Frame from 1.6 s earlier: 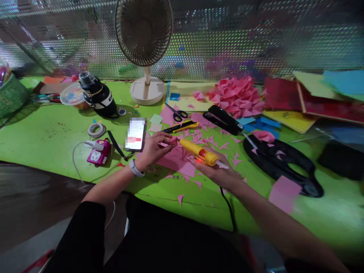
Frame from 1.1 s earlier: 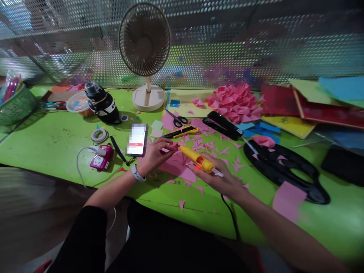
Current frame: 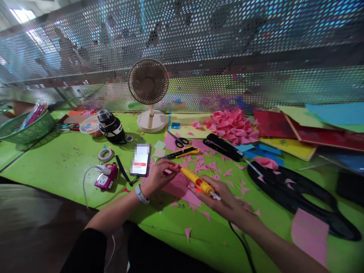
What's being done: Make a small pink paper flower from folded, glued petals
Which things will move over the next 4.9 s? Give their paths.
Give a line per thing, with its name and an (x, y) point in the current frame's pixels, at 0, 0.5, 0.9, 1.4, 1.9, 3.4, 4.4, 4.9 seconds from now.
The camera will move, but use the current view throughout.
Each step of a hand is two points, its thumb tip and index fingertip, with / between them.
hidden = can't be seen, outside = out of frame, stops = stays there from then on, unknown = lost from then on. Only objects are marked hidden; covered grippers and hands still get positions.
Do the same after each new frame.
yellow hot glue gun: (199, 183) (196, 182) (200, 182) (198, 183) (198, 182) (198, 183) (200, 181) (280, 181)
right hand: (191, 188)/(194, 190) (190, 191)/(199, 194) (192, 191)/(201, 193) (191, 190)/(203, 194) (191, 190)/(200, 192) (189, 190)/(201, 194) (192, 188)/(203, 190) (267, 189)/(288, 190)

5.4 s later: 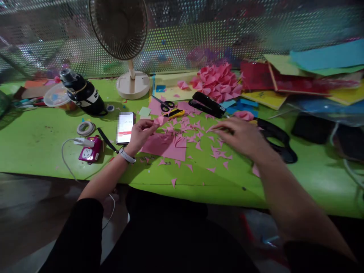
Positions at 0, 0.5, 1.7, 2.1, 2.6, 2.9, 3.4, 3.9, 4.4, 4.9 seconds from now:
small folded pink paper petal: (159, 121) (161, 127) (144, 114) (146, 117) (154, 120) (155, 119) (159, 132) (160, 131) (161, 132) (169, 129)
left hand: (159, 126)/(156, 127) (164, 129)/(163, 131) (142, 112)/(140, 113) (143, 113)/(142, 114) (154, 122)/(154, 122) (154, 123)/(154, 123) (162, 134)/(162, 132) (160, 129)/(158, 129) (161, 129)/(160, 130) (167, 133)/(169, 131)
right hand: (217, 131)/(213, 132) (180, 140)/(178, 142) (226, 102)/(223, 106) (190, 119)/(189, 123) (187, 128)/(184, 131) (175, 132)/(168, 133) (185, 130)/(183, 133) (177, 135)/(176, 137) (177, 134)/(177, 137) (180, 129)/(174, 132)

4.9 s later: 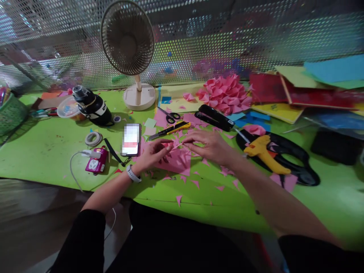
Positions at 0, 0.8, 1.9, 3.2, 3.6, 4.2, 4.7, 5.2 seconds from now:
small folded pink paper petal: (175, 143) (170, 147) (173, 144) (159, 128) (161, 131) (162, 133) (172, 141) (171, 143)
left hand: (173, 148)/(174, 145) (170, 147)/(167, 153) (173, 148)/(172, 149) (159, 134)/(159, 132) (160, 136)/(161, 134) (162, 137)/(162, 135) (166, 141)/(166, 139) (168, 147)/(169, 141)
right hand: (185, 145)/(179, 147) (173, 155)/(172, 152) (188, 129)/(188, 135) (187, 143)/(184, 147) (191, 143)/(191, 144) (192, 145)/(192, 147) (183, 141)/(178, 143) (172, 145)/(174, 146)

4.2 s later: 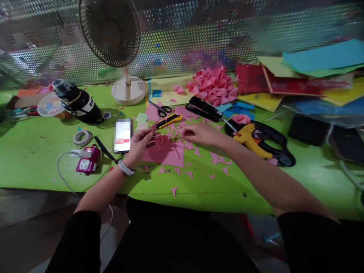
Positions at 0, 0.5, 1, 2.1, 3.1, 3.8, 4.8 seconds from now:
small folded pink paper petal: (154, 127) (164, 135) (163, 137) stops
left hand: (154, 132)/(154, 130) (158, 136)/(158, 134) (161, 141)/(161, 135) (160, 140)/(158, 141) stops
right hand: (184, 138)/(184, 139) (175, 135)/(170, 137) (164, 139)/(166, 140) (162, 145)/(161, 142) stops

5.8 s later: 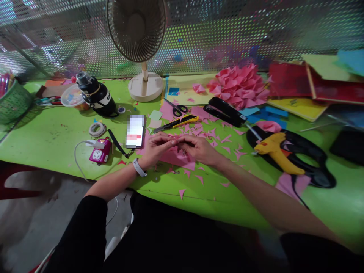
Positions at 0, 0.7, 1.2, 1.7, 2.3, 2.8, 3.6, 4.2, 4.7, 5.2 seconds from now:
left hand: (175, 143)/(174, 141) (175, 142)/(174, 141) (175, 142)/(172, 141) (175, 143)/(174, 140) (169, 134)/(167, 134) (172, 136)/(171, 141) (175, 141)/(177, 140) (178, 143)/(180, 143) (173, 136)/(174, 136) (176, 141)/(178, 139)
right hand: (175, 145)/(172, 146) (175, 144)/(171, 146) (176, 144)/(173, 149) (175, 146)/(172, 145) (179, 143)/(179, 143) (183, 141)/(178, 142) (183, 136)/(183, 138) (182, 136)/(182, 139) (184, 138)/(184, 137) (180, 140)/(181, 143)

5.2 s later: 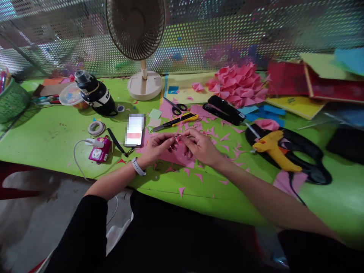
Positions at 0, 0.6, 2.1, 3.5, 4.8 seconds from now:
left hand: (176, 140)/(178, 137) (178, 143)/(177, 144) (177, 142)/(177, 141) (178, 144)/(177, 142) (176, 144)/(172, 144)
right hand: (180, 138)/(181, 142) (177, 143)/(180, 147) (176, 145)/(173, 147) (177, 145)/(177, 149) (176, 145)/(172, 147)

